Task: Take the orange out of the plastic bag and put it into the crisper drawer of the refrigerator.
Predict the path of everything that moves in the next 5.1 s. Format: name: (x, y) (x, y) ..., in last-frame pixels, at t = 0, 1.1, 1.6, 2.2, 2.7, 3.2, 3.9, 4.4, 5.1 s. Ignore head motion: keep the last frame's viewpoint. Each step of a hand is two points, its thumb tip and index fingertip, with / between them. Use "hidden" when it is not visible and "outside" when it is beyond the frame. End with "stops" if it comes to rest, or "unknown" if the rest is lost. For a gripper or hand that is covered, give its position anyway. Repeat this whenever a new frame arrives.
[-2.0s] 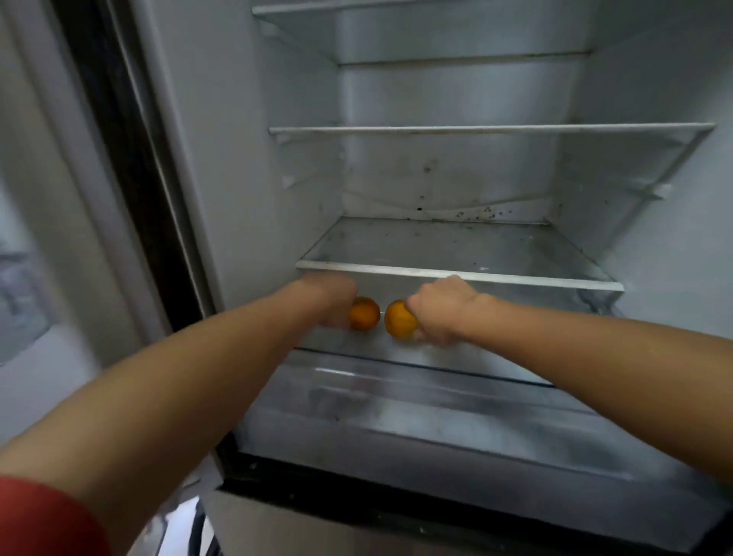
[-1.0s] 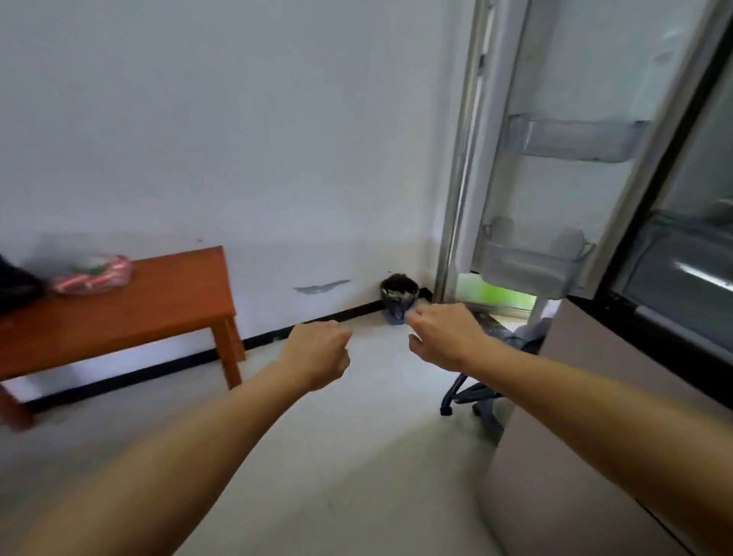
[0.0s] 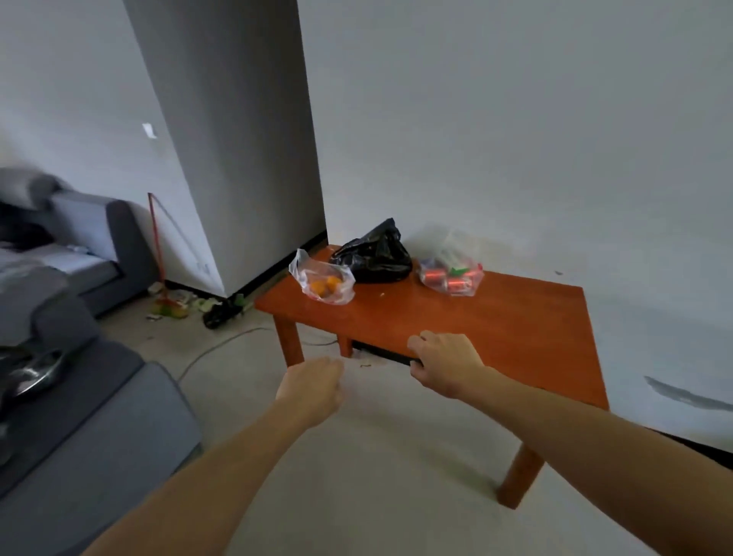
orange: (318, 287) (318, 287) (314, 286) (315, 295) (323, 264) (370, 291) (572, 498) outside hidden
orange: (333, 282) (333, 282) (327, 283) (331, 289) (346, 260) (386, 309) outside hidden hidden
left hand: (341, 386)/(334, 387) (308, 271)/(312, 274) (311, 289)/(315, 278) (314, 297)/(321, 284) (320, 267)/(330, 254) (357, 292)/(381, 277) (548, 488)/(617, 509) unknown
right hand: (411, 357)/(415, 351) (327, 262)/(328, 259) (328, 287)/(324, 278) (339, 289)/(331, 279) (334, 263)/(345, 254) (371, 308)/(392, 296) outside unknown

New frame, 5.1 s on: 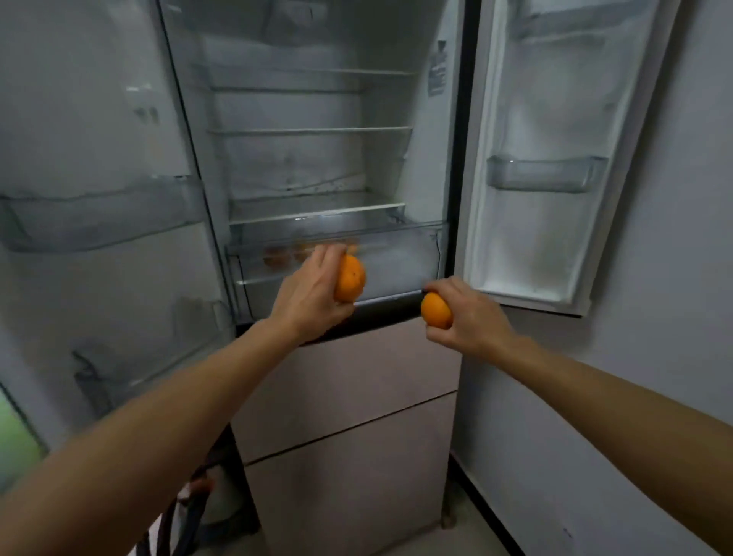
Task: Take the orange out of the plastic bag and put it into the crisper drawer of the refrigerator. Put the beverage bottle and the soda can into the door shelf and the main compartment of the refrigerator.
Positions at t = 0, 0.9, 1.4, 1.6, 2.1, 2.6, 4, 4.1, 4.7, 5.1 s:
orange: (348, 279) (330, 237) (327, 253) (326, 250) (323, 244) (323, 244) (323, 244) (323, 244) hidden hidden
orange: (436, 310) (381, 232) (368, 235) (364, 236) (369, 236) (369, 236) hidden hidden hidden hidden
clear crisper drawer: (341, 269) (341, 269) (341, 269) (341, 269) (341, 269) (346, 258) (327, 230) (329, 230) (368, 226) (368, 226)
left hand: (352, 301)/(345, 248) (326, 249)/(330, 229) (327, 264)/(326, 245) (325, 261)/(325, 241) (333, 232)/(325, 224) (325, 224)/(300, 244) (309, 217)/(288, 216) (303, 223)/(290, 215) (284, 352)/(275, 356) outside
right hand: (424, 329)/(424, 286) (372, 241)/(373, 236) (361, 246)/(359, 232) (364, 238)/(360, 231) (380, 228)/(380, 221) (363, 224)/(380, 236) (336, 210)/(348, 199) (338, 215)/(348, 199) (308, 316)/(302, 312) (163, 537)/(158, 521)

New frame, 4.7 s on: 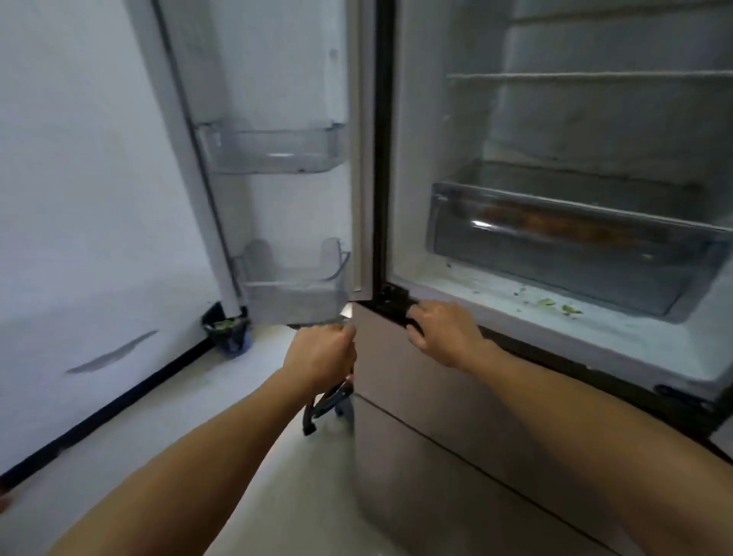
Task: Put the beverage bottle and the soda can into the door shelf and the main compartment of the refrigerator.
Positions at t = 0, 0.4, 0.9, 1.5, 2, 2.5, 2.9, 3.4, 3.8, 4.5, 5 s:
left hand: (352, 344)/(344, 342) (51, 490)/(35, 508) outside outside unknown
right hand: (408, 323)/(412, 315) (159, 413)/(173, 400) outside outside outside outside outside outside outside outside outside

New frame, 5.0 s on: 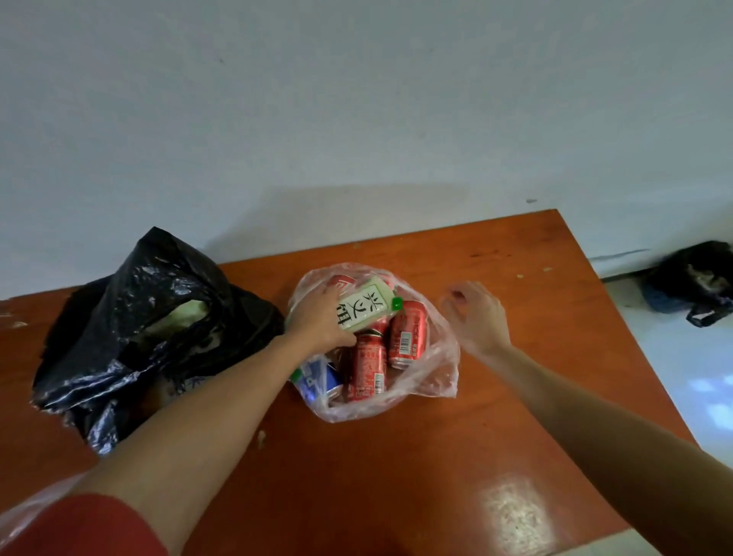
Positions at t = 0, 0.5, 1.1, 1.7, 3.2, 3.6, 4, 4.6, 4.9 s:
white and green labeled package: (349, 315) (310, 348) (370, 356) outside hidden hidden hidden hidden hidden
red soda can: (408, 332) (404, 336) (510, 360) outside hidden hidden hidden hidden hidden
left hand: (356, 341)/(345, 296) (329, 367)/(299, 338) (406, 390)/(371, 340) outside unknown
right hand: (447, 298)/(447, 294) (379, 336)/(413, 309) (472, 344)/(529, 297) outside unknown

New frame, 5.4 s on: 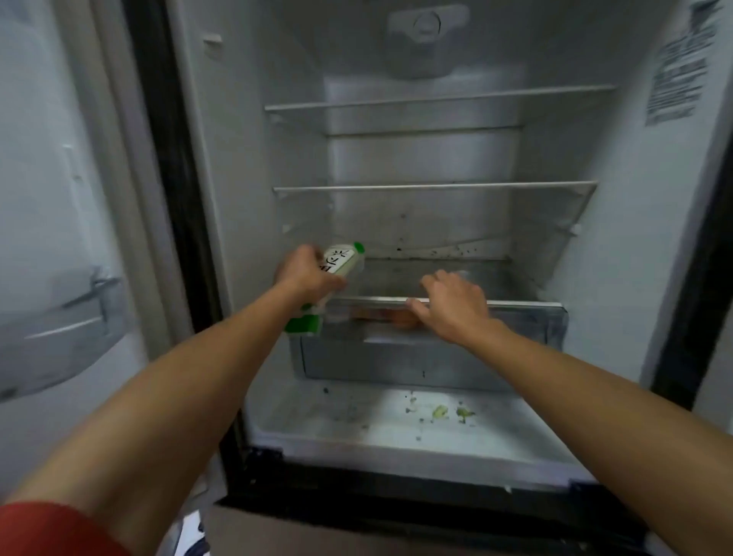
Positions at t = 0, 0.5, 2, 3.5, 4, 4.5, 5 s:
white and green labeled package: (328, 275) (345, 257) stops
left hand: (345, 284)/(325, 261) (356, 258)/(338, 246) outside unknown
right hand: (409, 299)/(424, 286) (384, 278)/(398, 283) (308, 512)/(315, 484) unknown

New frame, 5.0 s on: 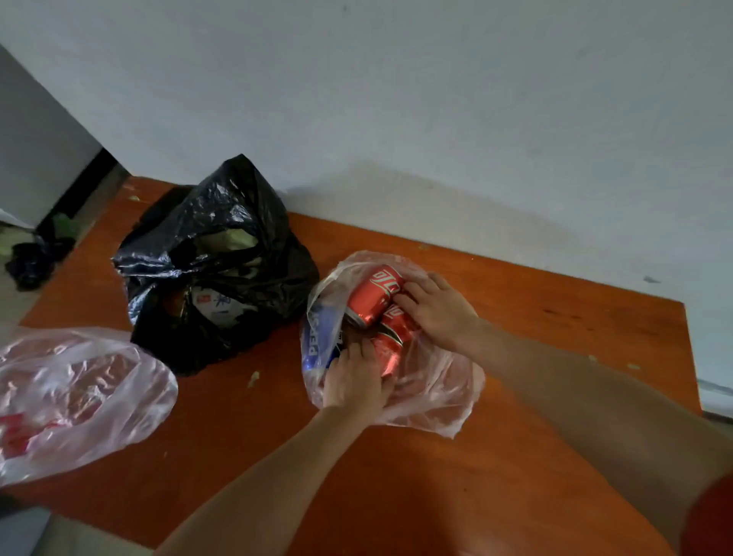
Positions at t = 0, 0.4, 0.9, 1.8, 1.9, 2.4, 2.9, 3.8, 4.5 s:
red soda can: (384, 354) (388, 367) (358, 362) outside hidden hidden hidden hidden hidden
red soda can: (401, 320) (399, 314) (426, 306) hidden hidden hidden hidden hidden hidden
left hand: (395, 371)/(365, 336) (399, 390)/(372, 335) (363, 391)/(347, 318) outside unknown
right hand: (419, 325)/(404, 300) (407, 327)/(396, 287) (401, 341)/(439, 278) unknown

